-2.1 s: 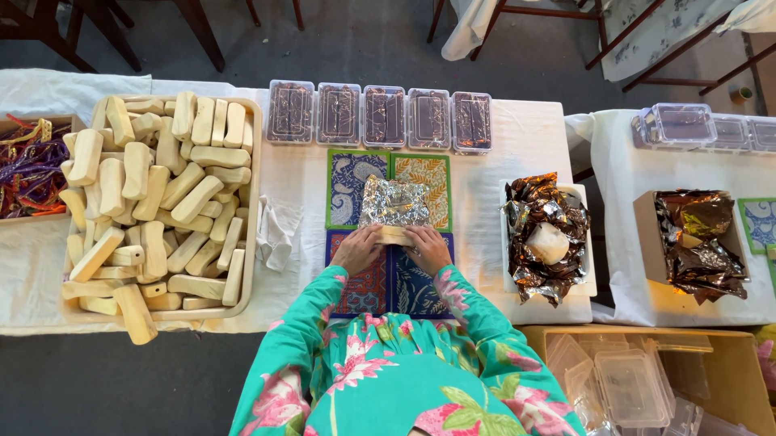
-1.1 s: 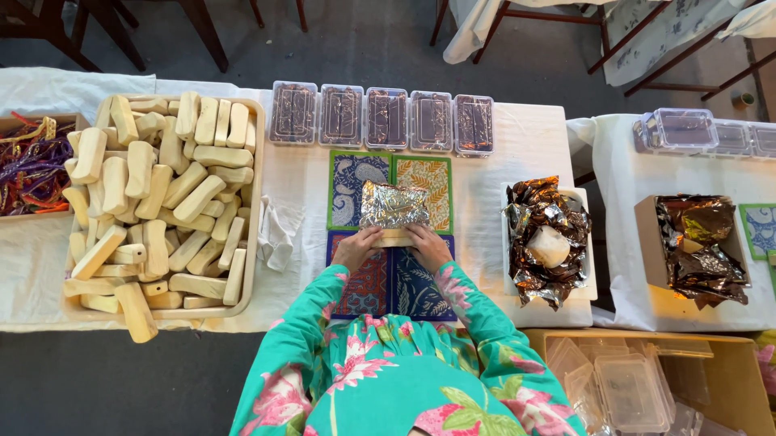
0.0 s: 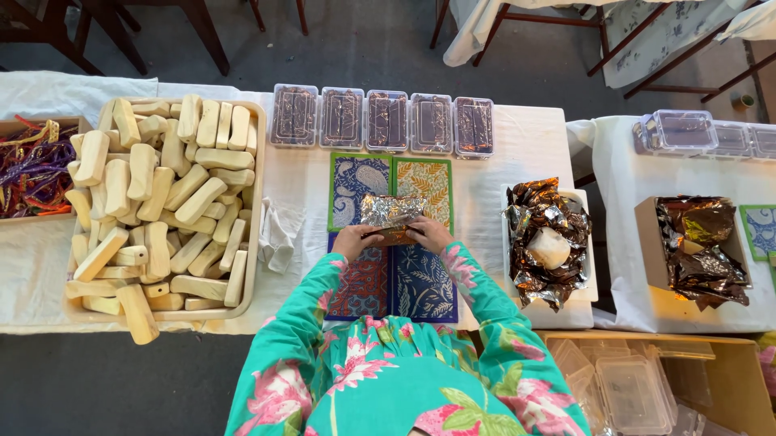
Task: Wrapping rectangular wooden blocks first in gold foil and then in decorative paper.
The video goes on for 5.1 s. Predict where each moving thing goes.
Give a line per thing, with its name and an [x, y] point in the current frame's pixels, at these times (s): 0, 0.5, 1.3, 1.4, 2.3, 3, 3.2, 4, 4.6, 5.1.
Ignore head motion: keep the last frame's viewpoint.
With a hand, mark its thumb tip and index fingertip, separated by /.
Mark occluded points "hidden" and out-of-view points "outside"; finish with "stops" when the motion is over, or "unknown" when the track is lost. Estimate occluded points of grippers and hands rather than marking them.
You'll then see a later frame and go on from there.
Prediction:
left hand: [383, 238]/[380, 229] [383, 238]/[374, 231] [395, 250]/[397, 232] [395, 250]/[397, 231] [394, 250]/[397, 234] [385, 247]/[396, 228] [385, 243]/[395, 225] [383, 242]/[392, 215] [385, 241]/[381, 215] [374, 212]/[363, 200]
right hand: [407, 233]/[407, 227] [406, 233]/[406, 230] [407, 234]/[406, 231] [406, 236]/[405, 233] [400, 249]/[403, 229] [406, 251]/[401, 225] stops

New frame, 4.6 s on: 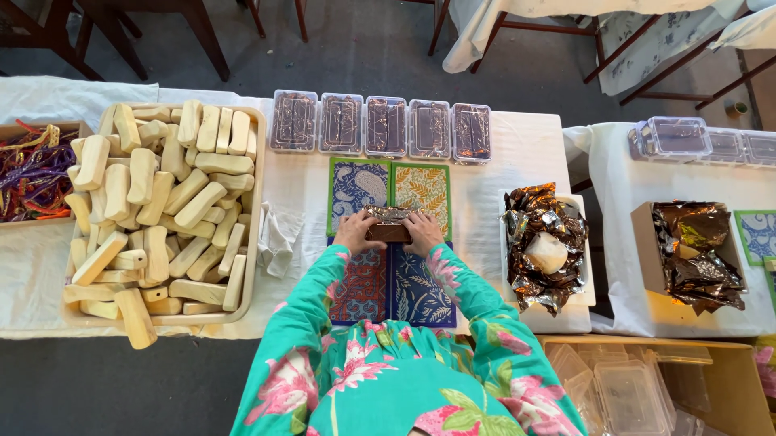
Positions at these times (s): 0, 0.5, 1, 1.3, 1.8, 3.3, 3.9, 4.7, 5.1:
left hand: [382, 246]/[378, 220] [371, 217]/[361, 205] [370, 214]/[364, 208] [381, 229]/[380, 215] [381, 227]/[379, 221] [386, 241]/[394, 225] [376, 243]/[393, 224] [374, 232]/[387, 222] [380, 220]/[379, 197]
right hand: [405, 248]/[403, 221] [403, 250]/[400, 222] [402, 250]/[398, 222] [402, 251]/[399, 224] [399, 229]/[403, 192] [404, 235]/[399, 227] [398, 238]/[397, 228] [403, 230]/[404, 226] [402, 229]/[404, 226]

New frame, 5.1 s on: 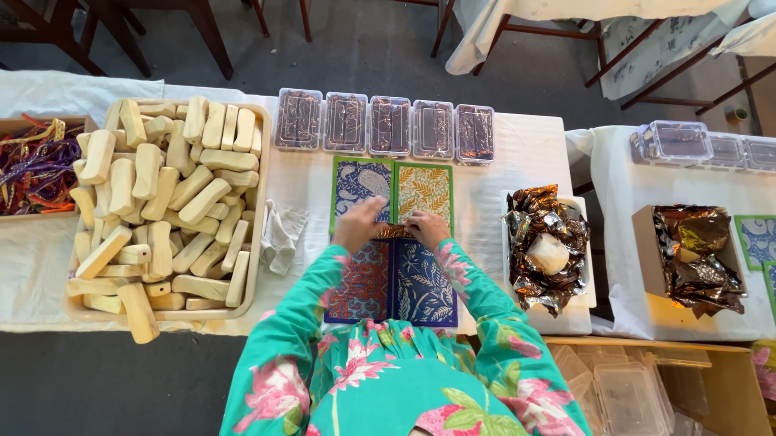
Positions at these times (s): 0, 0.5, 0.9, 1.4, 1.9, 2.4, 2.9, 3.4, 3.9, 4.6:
gold and silver foil sheet: [393, 231] [397, 226] [398, 227] [399, 225] [401, 225] [398, 223] [387, 226] [392, 221] [392, 200] [349, 191]
left hand: [382, 220]/[382, 198] [386, 233]/[398, 217] [386, 232]/[397, 217] [385, 231]/[399, 216] [390, 230]/[398, 216] [393, 228]/[397, 215] [365, 227]/[363, 215] [380, 225]/[379, 209] [380, 199]/[376, 189] [342, 202]/[334, 201]
right hand: [404, 230]/[406, 227] [405, 227]/[406, 225] [405, 232]/[411, 214] [419, 231]/[417, 211] [421, 233]/[412, 210] [409, 227]/[406, 218] [408, 226]/[405, 218] [408, 222]/[405, 214] [405, 194]/[402, 188] [396, 195]/[398, 183]

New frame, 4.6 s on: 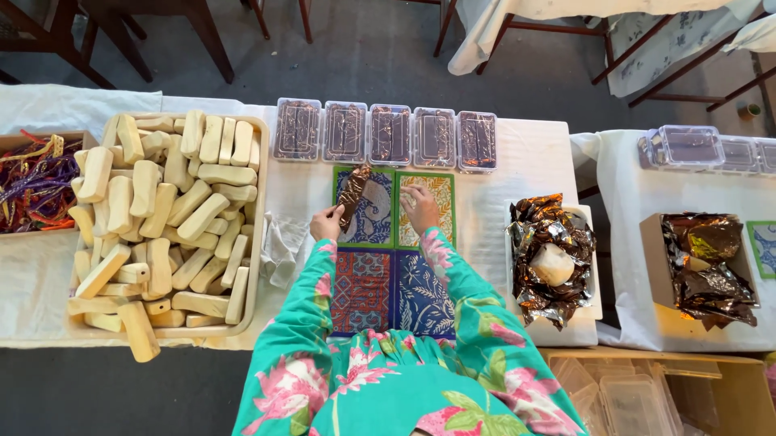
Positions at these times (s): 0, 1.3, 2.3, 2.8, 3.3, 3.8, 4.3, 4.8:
pale wooden block: [228, 237] [228, 237] [226, 241] [226, 242] [221, 245] [348, 241] [419, 229] [416, 232]
left hand: [345, 205]/[337, 205] [347, 247]/[352, 244] [247, 219]/[248, 205] [240, 256]/[216, 249] [237, 250]/[211, 247] [339, 246]/[330, 241] [282, 240]/[275, 231] [244, 264]/[227, 260]
right hand: [399, 199]/[401, 187] [531, 261]/[554, 244] [379, 264]/[383, 230] [382, 265]/[384, 231] [381, 264]/[384, 231] [377, 238]/[373, 225] [407, 241]/[422, 219] [399, 252]/[415, 223]

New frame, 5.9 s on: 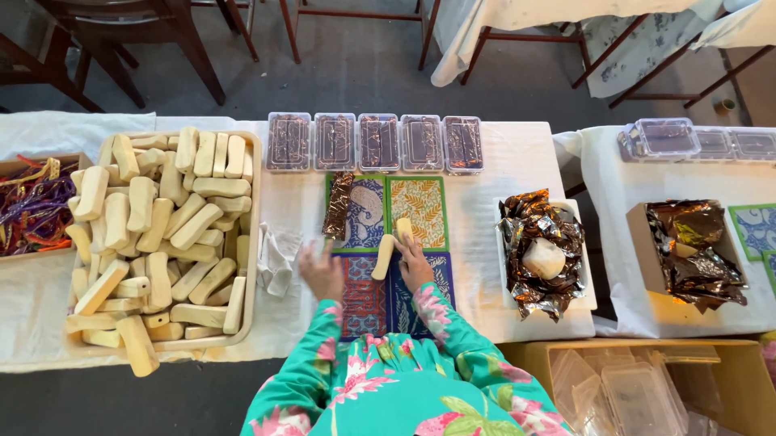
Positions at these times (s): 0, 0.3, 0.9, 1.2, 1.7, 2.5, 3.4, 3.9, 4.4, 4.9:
pale wooden block: [383, 257] [383, 257] [383, 257] [383, 257] [391, 253] [404, 246] [396, 237] [391, 237] [391, 229] [399, 244]
white wiping cloth: [278, 259] [278, 259] [278, 251] [315, 229] [416, 244] [396, 220] [405, 238] [402, 235] [386, 249] [411, 247]
left hand: [339, 259]/[329, 241] [299, 274]/[291, 261] [284, 262]/[280, 257] [312, 245]/[306, 240] [384, 257]/[384, 239] [415, 252]/[405, 226] [383, 250]/[375, 223] [390, 261]/[379, 248] [393, 257]/[350, 222] [383, 254]/[387, 239]
right hand: [402, 263]/[394, 238] [393, 262]/[395, 239] [390, 265]/[395, 243] [416, 242]/[420, 232] [444, 238]/[425, 226] [419, 228]/[403, 223] [415, 225]/[408, 228] [416, 230]/[409, 220] [399, 232]/[400, 221] [421, 228]/[417, 228]

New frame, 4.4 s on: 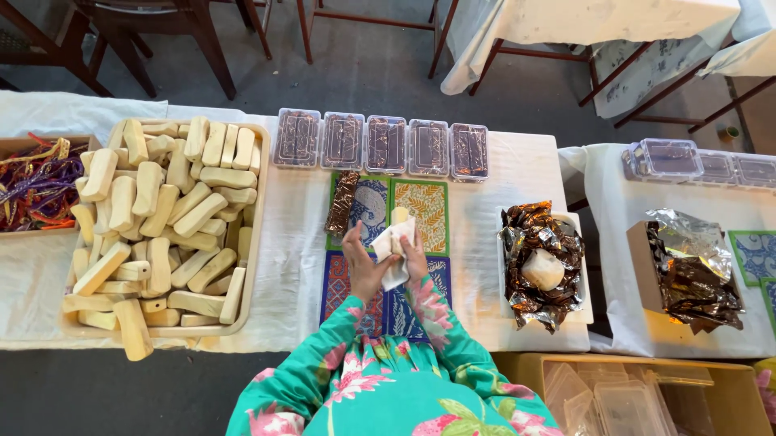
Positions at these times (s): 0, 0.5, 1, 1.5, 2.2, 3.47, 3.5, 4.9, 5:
pale wooden block: [409, 238] [409, 238] [409, 238] [409, 238] [409, 238] [409, 238] [409, 238] [392, 255] [390, 251]
pale wooden block: [398, 230] [404, 246] [396, 233] [401, 249] [386, 241] [386, 243] [385, 243] [378, 259] [378, 259]
white wiping cloth: [394, 248] [418, 249] [394, 256] [410, 242] [393, 265] [398, 264] [399, 263] [403, 246] [415, 247]
left hand: [399, 258]/[358, 221] [389, 254]/[393, 240] [400, 261]/[371, 217] [396, 260]/[391, 252] [397, 262]/[371, 214] [403, 262]/[370, 215] [403, 261]/[370, 213] [385, 256]/[378, 237] [380, 248]/[368, 235]
right hand: [405, 234]/[406, 223] [427, 231]/[423, 231] [401, 241]/[396, 234] [422, 231]/[415, 226] [395, 242]/[386, 241] [398, 243]/[390, 242] [397, 244]/[391, 243] [404, 245]/[403, 241] [419, 238]/[414, 234]

